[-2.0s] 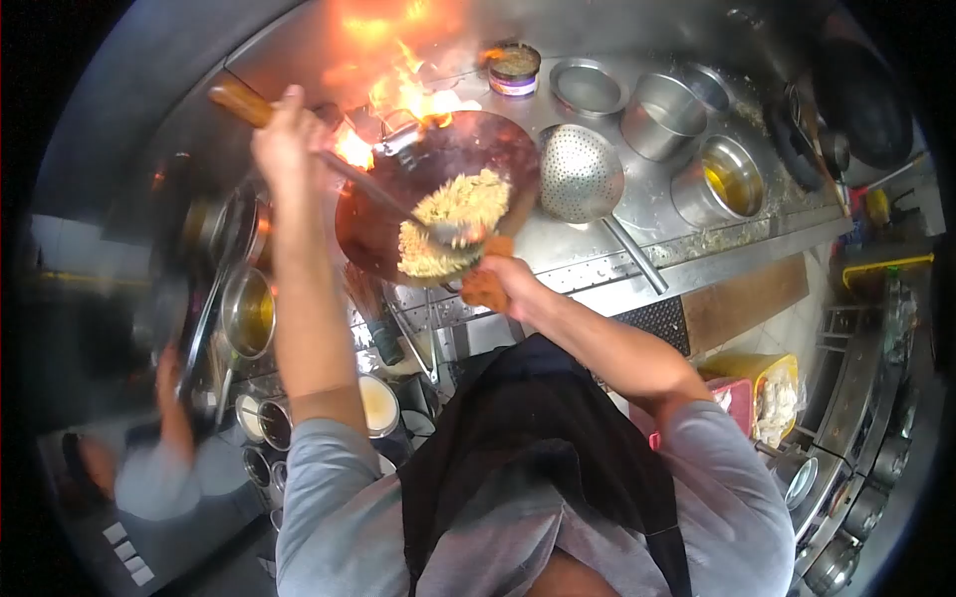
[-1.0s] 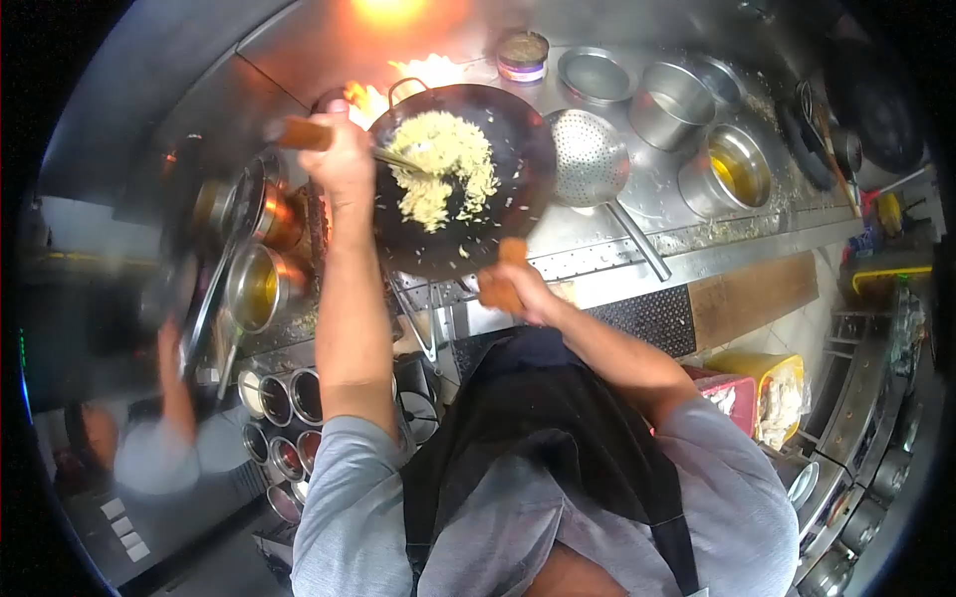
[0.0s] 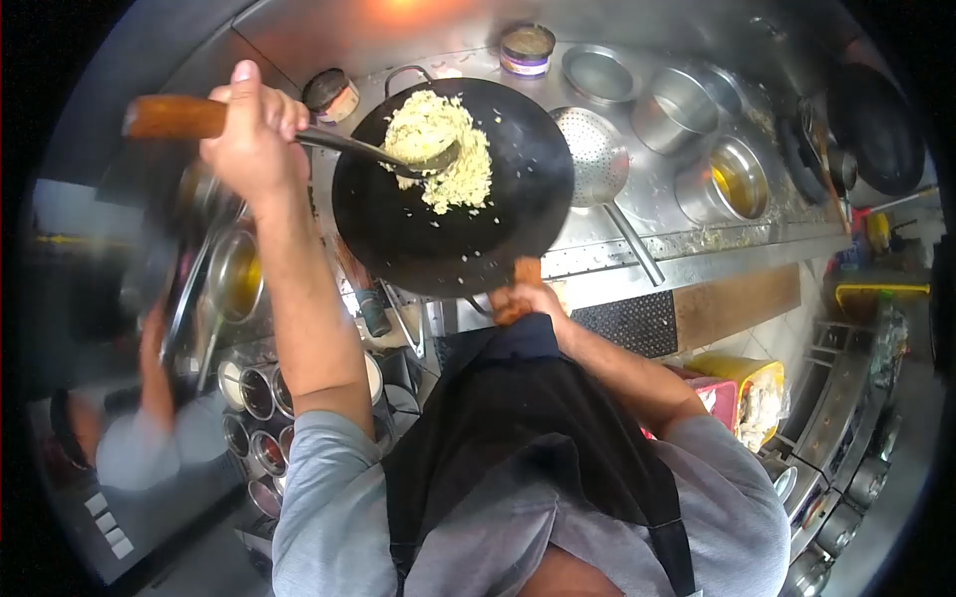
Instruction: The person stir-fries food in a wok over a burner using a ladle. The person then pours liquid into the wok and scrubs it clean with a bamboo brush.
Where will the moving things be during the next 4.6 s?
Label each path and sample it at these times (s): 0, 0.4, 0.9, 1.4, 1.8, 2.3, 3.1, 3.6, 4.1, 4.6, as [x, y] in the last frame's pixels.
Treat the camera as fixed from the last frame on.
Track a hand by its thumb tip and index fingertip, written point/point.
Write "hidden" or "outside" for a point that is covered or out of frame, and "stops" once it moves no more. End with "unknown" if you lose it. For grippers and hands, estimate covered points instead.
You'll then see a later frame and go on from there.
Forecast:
black wok: [453, 188] [442, 144] [428, 143] [428, 143] [428, 143] [428, 143] [428, 143] [428, 143] [428, 143] [414, 146]
metal ladle with wooden handle: [306, 136] [359, 122] [382, 110] [390, 108] [372, 107] [365, 146] [361, 95] [363, 111] [391, 168] [375, 195]
orange cloth: [518, 293] [481, 230] [573, 295] [580, 302] [584, 307] [583, 308] [583, 313] [585, 317] [536, 281] [467, 230]
egg fried rice: [441, 149] [436, 140] [433, 136] [437, 141] [428, 146] [424, 145] [423, 142] [425, 148] [420, 144] [416, 146]
left hand: [250, 60]/[257, 111] [345, 61]/[340, 87] [371, 37]/[366, 58] [368, 50]/[368, 69] [341, 50]/[346, 65] [335, 89]/[337, 116] [344, 37]/[340, 54] [334, 62]/[336, 81] [393, 188]/[388, 169] [387, 249]/[385, 235]
right hand: [512, 284]/[498, 280] [474, 209]/[466, 214] [561, 281]/[551, 288] [575, 284]/[563, 292] [577, 290]/[565, 298] [580, 288]/[561, 299] [582, 288]/[561, 298] [582, 294]/[563, 304] [546, 255]/[524, 270] [455, 212]/[446, 218]

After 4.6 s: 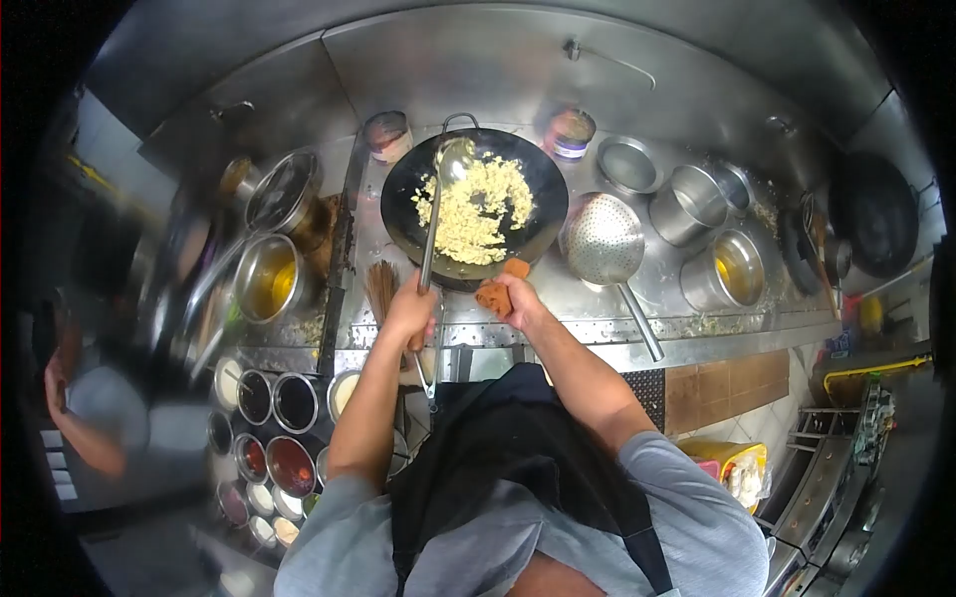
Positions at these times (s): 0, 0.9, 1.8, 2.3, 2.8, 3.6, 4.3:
black wok: [475, 204] [481, 246] [484, 217] [479, 209] [475, 209] [479, 225] [496, 257]
metal ladle with wooden handle: [432, 239] [425, 303] [437, 274] [458, 273] [440, 268] [419, 312] [433, 307]
orange cloth: [500, 290] [513, 347] [514, 293] [553, 344] [500, 294] [503, 309] [541, 351]
egg fried rice: [474, 204] [471, 220] [491, 220] [478, 209] [472, 213] [477, 236] [495, 201]
left hand: [433, 289]/[432, 277] [401, 371]/[404, 336] [428, 339]/[421, 306] [444, 313]/[439, 292] [399, 322]/[416, 286] [386, 385]/[390, 343] [410, 388]/[404, 344]
right hand: [493, 271]/[484, 275] [513, 339]/[497, 339] [512, 272]/[508, 277] [562, 321]/[543, 331] [495, 276]/[486, 281] [506, 296]/[495, 297] [528, 343]/[515, 340]

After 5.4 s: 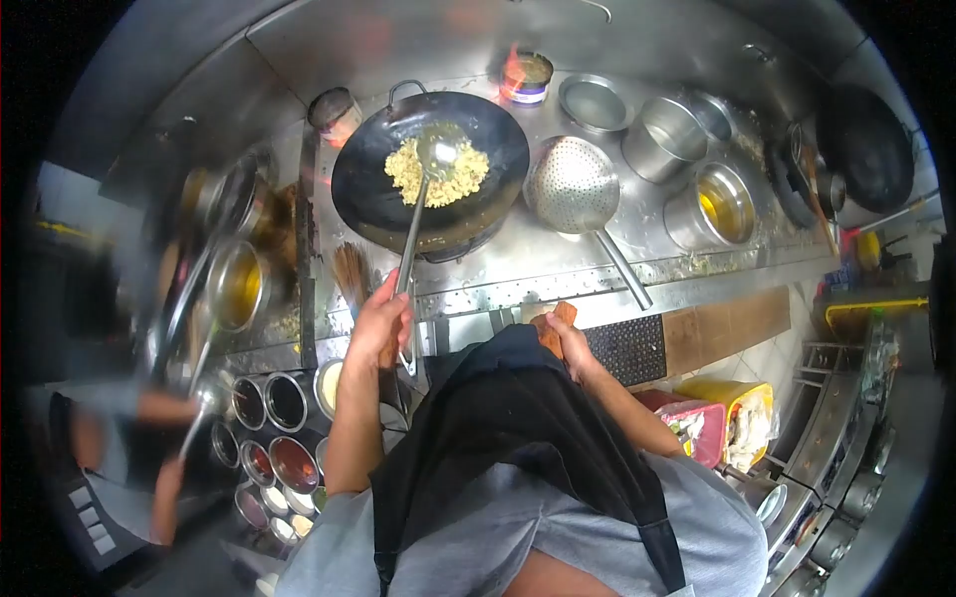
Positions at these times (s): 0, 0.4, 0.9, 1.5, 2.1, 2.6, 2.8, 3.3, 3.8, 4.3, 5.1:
black wok: [430, 172] [430, 172] [420, 176] [437, 229] [428, 213] [438, 208] [434, 203] [442, 207] [449, 221] [449, 226] [473, 230]
metal ladle with wooden handle: [411, 239] [415, 240] [392, 241] [369, 296] [361, 327] [367, 324] [389, 289] [345, 299] [434, 326] [377, 294] [450, 313]
orange cloth: [553, 330] [535, 315] [453, 259] [511, 317] [488, 297] [486, 290] [479, 301] [499, 298] [517, 314] [514, 326] [555, 328]
egg fried rice: [436, 169] [427, 167] [412, 167] [417, 178] [436, 198] [453, 200] [436, 182] [450, 199] [470, 237] [425, 194] [485, 214]
left hand: [407, 293]/[396, 266] [400, 286]/[395, 263] [362, 302]/[372, 260] [350, 383]/[346, 338] [334, 423]/[331, 371] [337, 418]/[336, 366] [378, 361]/[373, 319] [338, 383]/[325, 342] [414, 372]/[426, 345] [360, 341]/[369, 311] [431, 369]/[438, 337]
right hand: [552, 311]/[543, 318] [540, 289]/[523, 300] [442, 246]/[437, 247] [494, 314]/[482, 313] [480, 274]/[465, 277] [481, 268]/[470, 270] [474, 285]/[460, 286] [493, 281]/[483, 278] [508, 297]/[498, 299] [505, 299]/[491, 298] [545, 312]/[535, 311]

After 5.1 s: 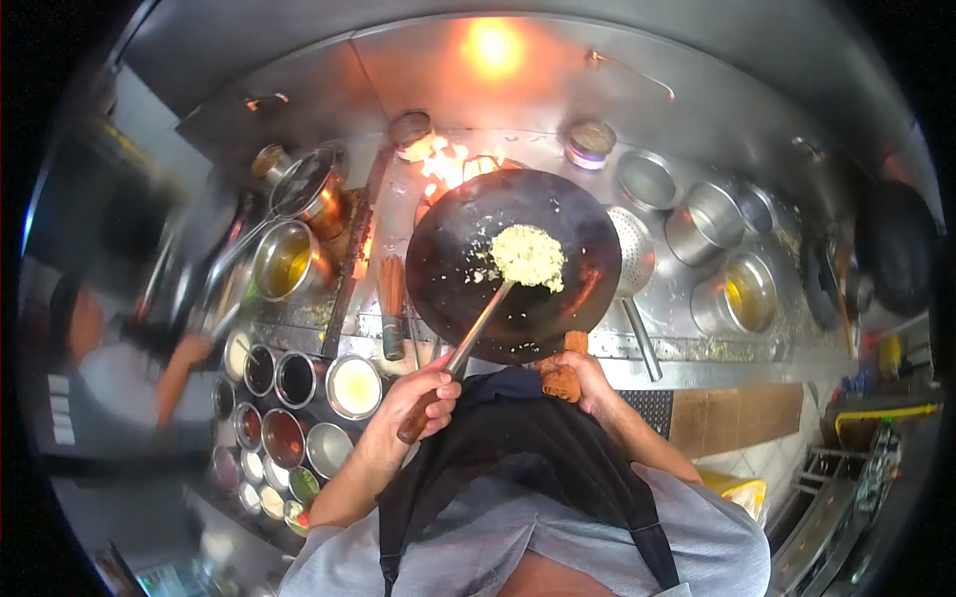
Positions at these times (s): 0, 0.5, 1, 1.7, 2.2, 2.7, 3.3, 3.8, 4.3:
black wok: [512, 266] [520, 262] [489, 349] [500, 576] [505, 532] [510, 500] [543, 482] [551, 476] [517, 448]
metal ladle with wooden handle: [475, 330] [520, 359] [575, 472] outside outside [624, 567] [645, 581] [639, 552] outside
orange cloth: [565, 373] [619, 336] [630, 393] [603, 552] [619, 527] [613, 500] [636, 476] [630, 471] [659, 454]
egg fried rice: [526, 255] [501, 247] [531, 371] outside outside stops
left hand: [446, 373]/[459, 349] [523, 422]/[508, 385] [595, 516]/[567, 488] outside outside [672, 561]/[647, 575] [682, 568]/[657, 572] [650, 554]/[645, 551] outside
right hand: [559, 356]/[550, 354] [611, 323]/[600, 327] [622, 394]/[610, 389] [593, 563]/[588, 562] [607, 538]/[602, 535] [600, 511]/[596, 512] [625, 483]/[623, 485] [618, 480]/[619, 479] [649, 460]/[643, 462]

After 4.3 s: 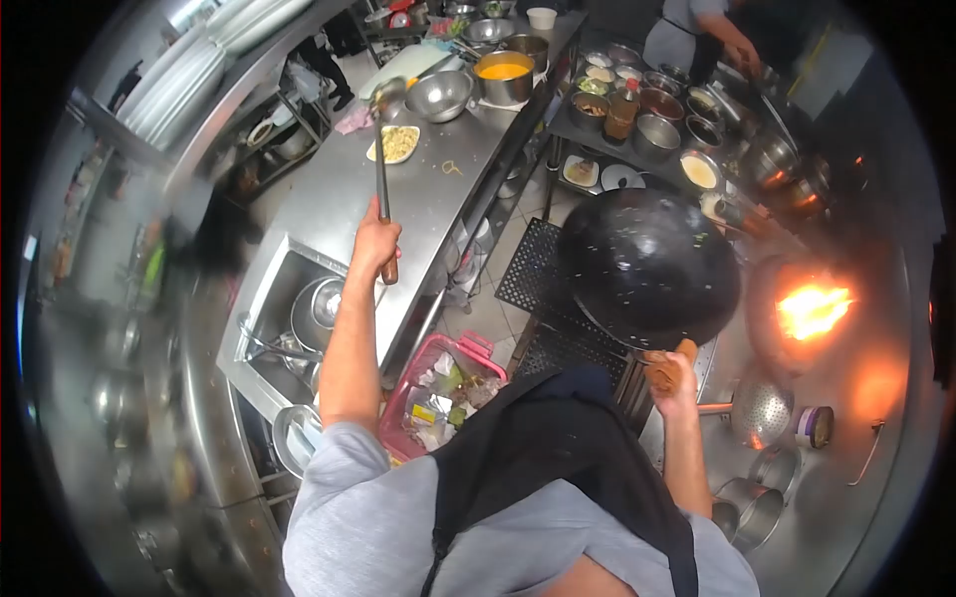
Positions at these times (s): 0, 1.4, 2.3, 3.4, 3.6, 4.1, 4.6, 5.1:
black wok: [648, 269] [800, 310] stops
metal ladle with wooden handle: [382, 182] [810, 229] [831, 397] [836, 367] [838, 291] [795, 193] [833, 356] [781, 475]
orange cloth: [666, 367] [771, 289] [646, 443] [652, 387] [678, 349] [684, 332] [631, 417] [585, 451]
left hand: [398, 225]/[380, 193] [747, 218]/[756, 210] [828, 383]/[830, 383] [825, 347]/[825, 354] [817, 262]/[820, 274] [769, 168]/[773, 180] [789, 350]/[803, 346] [768, 481]/[768, 481]
right hand: [671, 351]/[662, 350] [786, 291]/[773, 287] [659, 469]/[654, 451] [670, 406]/[661, 394] [697, 366]/[688, 354] [703, 347]/[694, 341] [647, 438]/[640, 432] [600, 476]/[590, 475]

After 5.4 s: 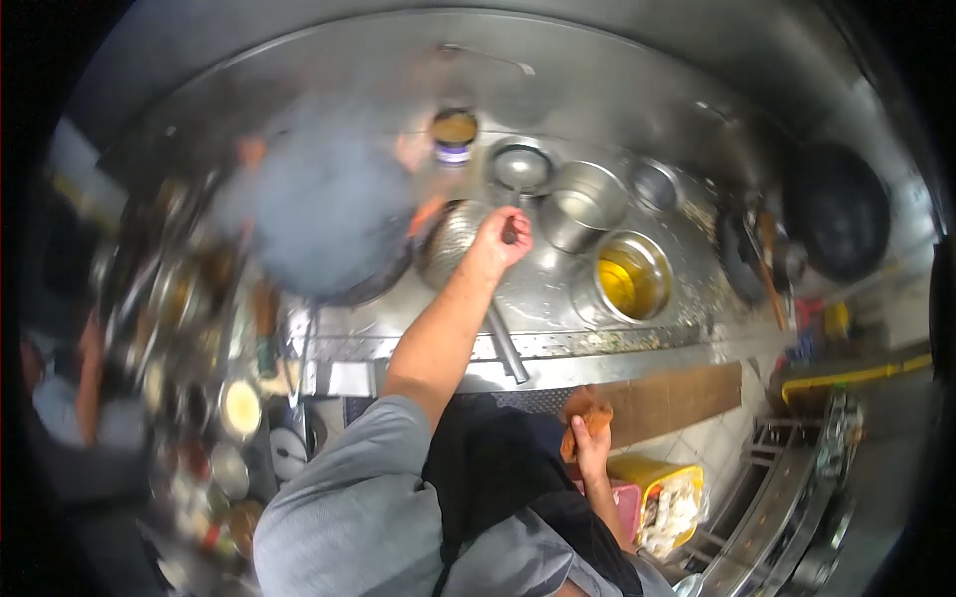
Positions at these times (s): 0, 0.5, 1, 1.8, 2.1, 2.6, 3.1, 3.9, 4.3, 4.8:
metal ladle with wooden handle: [515, 197] [278, 281] [196, 313] [266, 297] [250, 309] [267, 289] [283, 287] [269, 298] [261, 302] [241, 304]
orange cloth: [583, 419] [384, 372] [392, 375] stops
bamboo wok brush: [266, 331] [266, 331] [260, 320] [364, 237] [365, 229] [360, 235] [333, 213] [348, 240] [352, 237] [330, 209]
left hand: [518, 204]/[511, 210] [281, 303]/[274, 308] [191, 361]/[196, 325] [257, 341]/[269, 322] [245, 340]/[247, 338] [261, 329]/[274, 311] [283, 329]/[282, 306] [259, 334]/[271, 325] [246, 335]/[248, 335] [218, 344]/[221, 320]
right hand: [578, 413]/[586, 398] [377, 381]/[383, 356] [249, 368]/[259, 336] [353, 286]/[368, 246] [359, 242]/[360, 213] [354, 245]/[365, 227] [330, 244]/[343, 216] [350, 252]/[347, 225] [353, 246]/[353, 226] [331, 237]/[336, 208]

